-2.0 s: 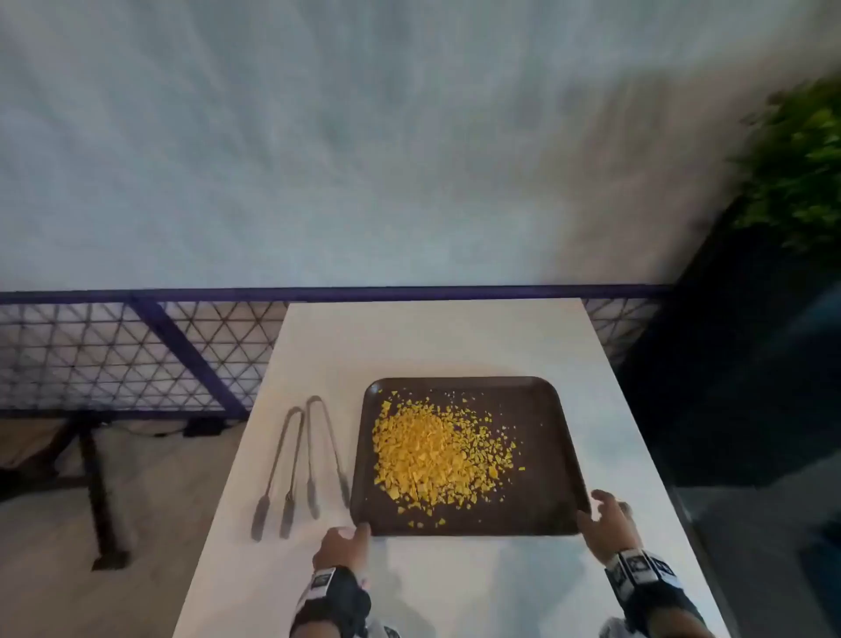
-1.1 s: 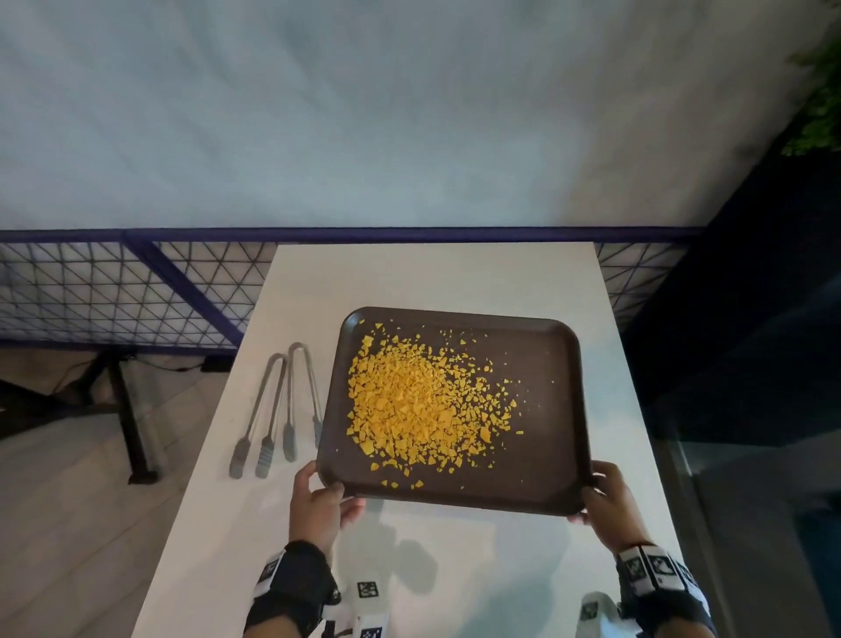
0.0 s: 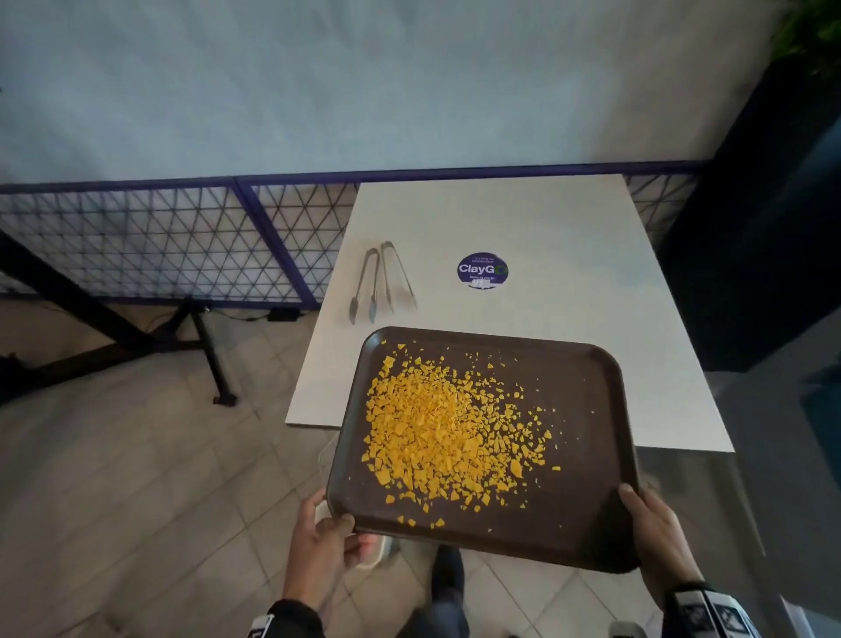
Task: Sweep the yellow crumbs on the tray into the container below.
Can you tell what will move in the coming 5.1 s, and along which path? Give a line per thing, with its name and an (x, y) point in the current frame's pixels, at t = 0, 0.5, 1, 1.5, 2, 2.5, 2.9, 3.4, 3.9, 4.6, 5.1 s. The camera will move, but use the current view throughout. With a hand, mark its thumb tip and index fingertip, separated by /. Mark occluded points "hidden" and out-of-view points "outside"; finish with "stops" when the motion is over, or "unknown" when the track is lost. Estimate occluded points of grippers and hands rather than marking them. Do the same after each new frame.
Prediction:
brown plastic tray: (486, 442) (493, 556) (429, 596) (412, 566) (438, 519) (438, 521) (442, 518) (438, 518) stops
pile of yellow crumbs: (439, 433) (437, 545) (380, 585) (378, 559) (407, 511) (407, 514) (410, 517) (408, 503) (404, 505) (397, 508) (394, 512)
left hand: (349, 523)/(337, 491) outside/(318, 622) outside (304, 635)/(296, 608) (374, 563)/(367, 536) (382, 600)/(405, 566) (450, 593)/(453, 561) (405, 573)/(400, 539) (414, 588)/(413, 552) (438, 565)/(436, 529) (460, 588)/(459, 549)
right hand: (622, 487)/(610, 483) (649, 598)/(631, 608) outside (502, 598)/(498, 609) (502, 550)/(499, 567) (504, 551)/(500, 560) (506, 549)/(502, 556) (498, 541)/(492, 557) stops

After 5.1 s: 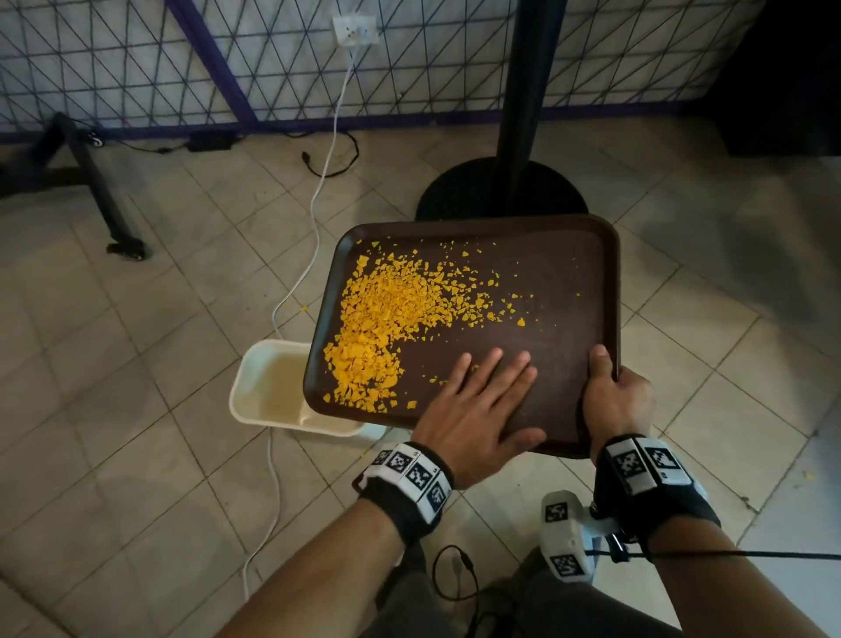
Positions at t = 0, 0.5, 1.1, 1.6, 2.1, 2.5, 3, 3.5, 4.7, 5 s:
pile of yellow crumbs: (392, 317) (391, 318) (381, 320) (383, 306) (383, 335) (387, 324) (374, 304) (373, 326) (380, 362) (390, 373)
left hand: (534, 431)/(523, 369) (515, 395)/(504, 340) (480, 363)/(463, 315) (471, 343)/(451, 299) (570, 342)/(552, 290) (510, 358)/(492, 306) (472, 317)/(447, 275) (528, 290)/(507, 247) (383, 286)/(353, 273) (438, 280)/(412, 246)

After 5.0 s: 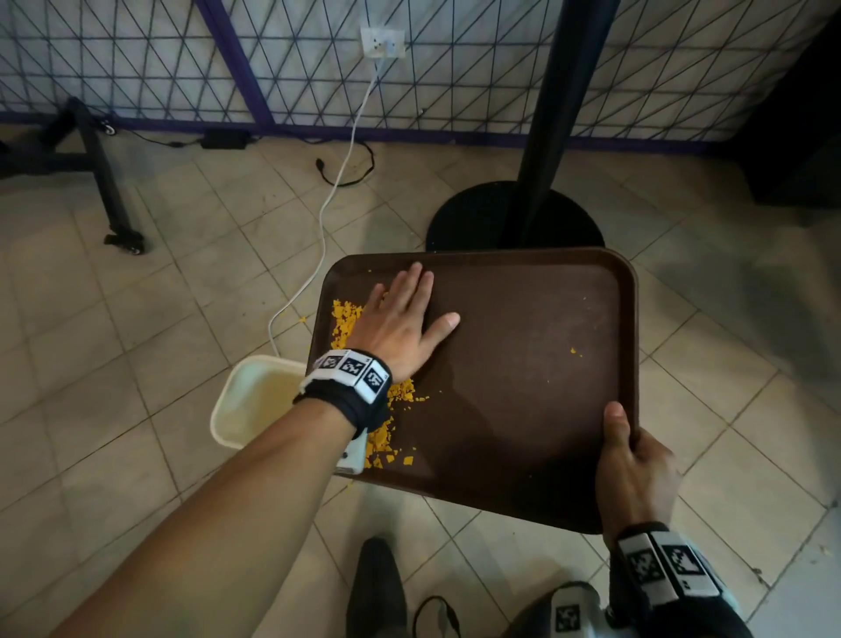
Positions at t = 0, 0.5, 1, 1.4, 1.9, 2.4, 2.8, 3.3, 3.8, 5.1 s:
brown plastic tray: (470, 381) (479, 379) (471, 366) (454, 365) (445, 364) (444, 364) (441, 364) stops
pile of yellow crumbs: (389, 410) (381, 401) (372, 386) (366, 387) (357, 424) (353, 401) (360, 389) (361, 389) (358, 405) (320, 398)
left hand: (451, 315)/(425, 273) (408, 302)/(380, 271) (378, 318)/(353, 289) (366, 357)/(347, 330) (396, 346)/(375, 310) (358, 331)/(335, 308) (351, 380)/(331, 353) (360, 403)/(340, 372) (355, 365)/(327, 341) (375, 438)/(353, 394)
right hand: (622, 401)/(598, 435) (627, 403)/(601, 439) (608, 400)/(585, 430) (582, 395)/(562, 424) (567, 391)/(549, 417) (564, 392)/(549, 420) (563, 393)/(547, 421) (562, 393)/(544, 427) (563, 391)/(544, 420) (562, 394)/(542, 429)

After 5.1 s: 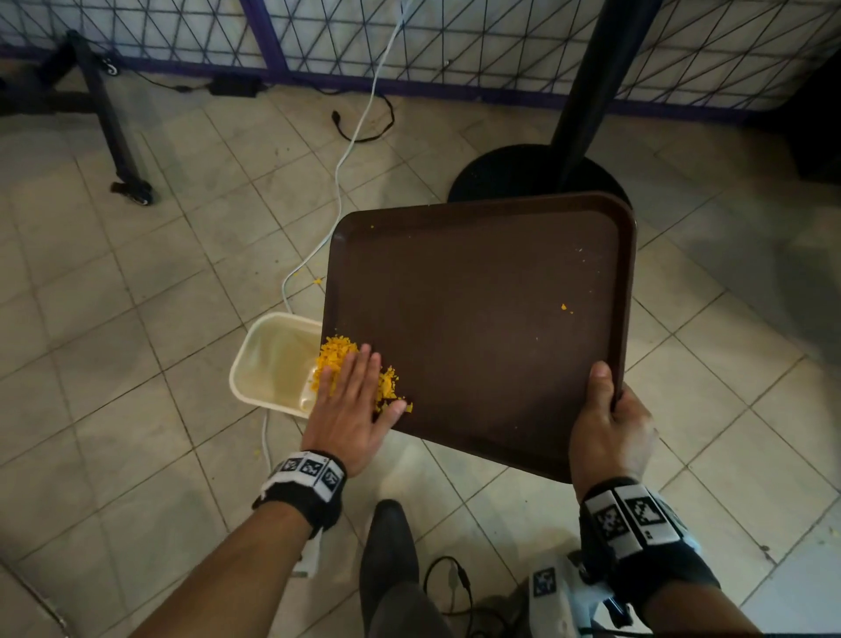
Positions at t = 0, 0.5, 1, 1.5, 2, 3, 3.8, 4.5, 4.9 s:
brown plastic tray: (472, 326) (471, 325) (470, 324) (470, 324) (467, 323) (459, 324) (466, 320) (478, 302) (480, 302)
pile of yellow crumbs: (344, 358) (342, 380) (335, 371) (335, 371) (336, 374) (330, 381) (345, 393) (339, 376) (337, 374)
left hand: (400, 400)/(377, 355) (439, 445)/(424, 389) (398, 433)/(384, 382) (369, 434)/(352, 396) (583, 354)/(575, 299) (387, 463)/(382, 415) (358, 398)/(342, 372) (368, 401)/(350, 374) (362, 410)/(349, 383)
right hand: (609, 363)/(583, 399) (607, 362)/(585, 392) (609, 361)/(584, 394) (607, 359)/(580, 396) (610, 362)/(578, 384) (604, 358)/(566, 391) (608, 362)/(573, 396) (628, 352)/(590, 381) (633, 350)/(595, 384)

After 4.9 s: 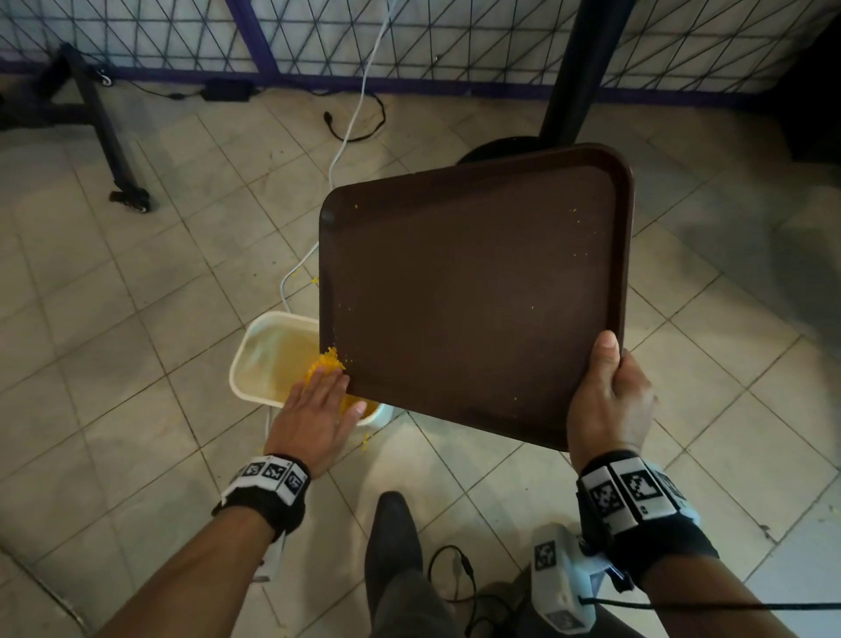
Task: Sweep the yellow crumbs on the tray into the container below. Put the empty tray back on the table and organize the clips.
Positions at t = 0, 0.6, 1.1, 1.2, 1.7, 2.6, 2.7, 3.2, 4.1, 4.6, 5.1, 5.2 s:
brown plastic tray: (467, 292) (466, 289) (455, 290) (450, 292) (452, 291) (451, 285) (459, 286) (504, 339) hidden hidden outside outside
pile of yellow crumbs: (328, 366) (350, 406) (350, 406) (350, 406) (350, 406) (350, 406) (350, 406) (350, 406) (350, 406) (350, 406) hidden hidden
left hand: (359, 402)/(346, 377) (354, 395)/(342, 376) (339, 399)/(331, 381) (335, 394)/(330, 378) (339, 394)/(331, 368) (329, 392)/(320, 373) (317, 390)/(311, 376) (300, 344)/(317, 359) unknown
right hand: (614, 333)/(581, 368) (612, 331)/(580, 365) (602, 331)/(575, 368) (601, 332)/(572, 367) (604, 328)/(576, 368) (606, 324)/(576, 361) (615, 324)/(584, 361) (681, 364)/(644, 398) unknown

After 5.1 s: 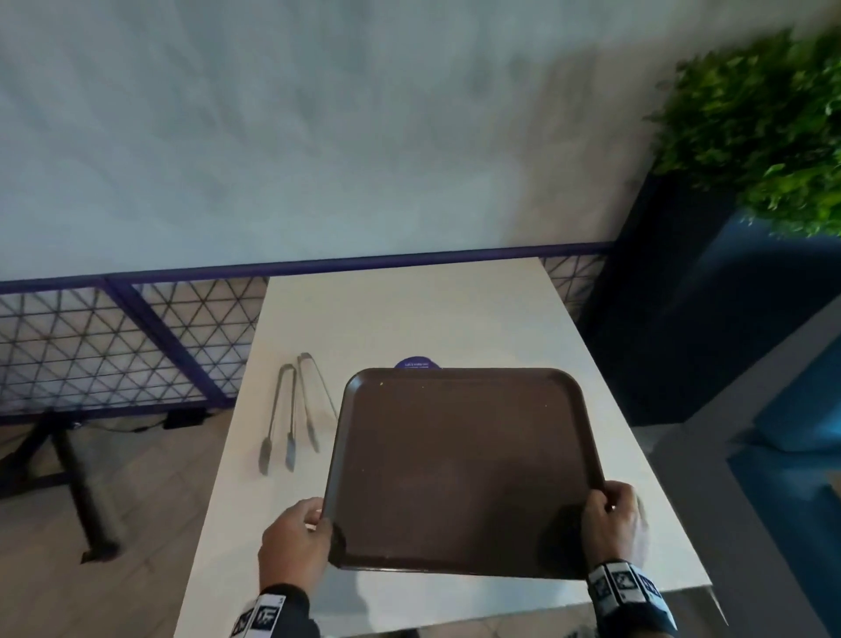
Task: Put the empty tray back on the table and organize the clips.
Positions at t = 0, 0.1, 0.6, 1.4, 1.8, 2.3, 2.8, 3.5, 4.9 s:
brown plastic tray: (465, 466) (460, 446) (462, 391) stops
metal tongs: (282, 418) (282, 418) (282, 418) (282, 418) (282, 418) (282, 418) (285, 416) (339, 370) (431, 382)
metal tongs: (315, 400) (315, 400) (315, 400) (315, 400) (315, 400) (315, 400) (316, 398) (401, 364) (483, 378)
left hand: (330, 518)/(331, 509) (334, 489)/(335, 484) (359, 427)/(361, 425) (365, 431)/(360, 429) (324, 392)/(323, 390) (275, 434)/(266, 426) (264, 441)/(267, 430) (324, 404)/(324, 384) (426, 413)/(420, 388)
right hand: (601, 498)/(600, 489) (589, 474)/(589, 466) (563, 403)/(565, 397) (552, 402)/(555, 396) (501, 366)/(506, 350) (341, 398)/(345, 388) (332, 420)/(333, 414) (419, 390)/(415, 385) (505, 404)/(498, 388)

